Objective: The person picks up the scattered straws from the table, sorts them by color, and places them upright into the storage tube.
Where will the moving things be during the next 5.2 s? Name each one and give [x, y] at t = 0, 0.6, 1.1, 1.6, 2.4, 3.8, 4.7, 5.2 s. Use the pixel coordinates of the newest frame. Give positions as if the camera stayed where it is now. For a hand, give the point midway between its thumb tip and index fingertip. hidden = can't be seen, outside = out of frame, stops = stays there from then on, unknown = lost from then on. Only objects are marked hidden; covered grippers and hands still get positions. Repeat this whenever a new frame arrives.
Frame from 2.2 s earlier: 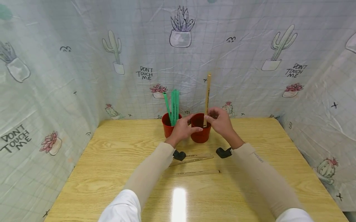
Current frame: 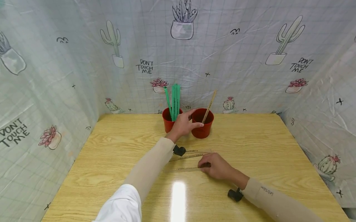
tan paper-wrapped straw: [193, 169] [194, 172] [197, 152] [215, 112] [218, 99] [212, 107] stops
tan paper-wrapped straw: [191, 157] [191, 157] [191, 157] [191, 157] [191, 157] [191, 156] [187, 164] [199, 167]
right hand: [198, 170] [208, 171] [212, 155] [213, 124] [212, 110] [195, 154] [199, 163] [211, 160]

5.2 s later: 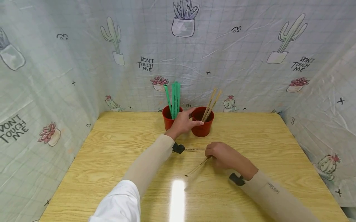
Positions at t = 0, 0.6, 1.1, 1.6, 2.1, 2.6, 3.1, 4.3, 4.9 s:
tan paper-wrapped straw: [199, 166] [218, 128] [229, 98] [221, 103] [219, 115] [217, 106] stops
tan paper-wrapped straw: [191, 149] [191, 149] [191, 149] [191, 149] [191, 149] [191, 149] [191, 149] [187, 157] [210, 142]
right hand: [211, 158] [214, 129] [219, 108] [214, 113] [211, 121] [213, 112] [200, 134] [195, 158] [216, 143]

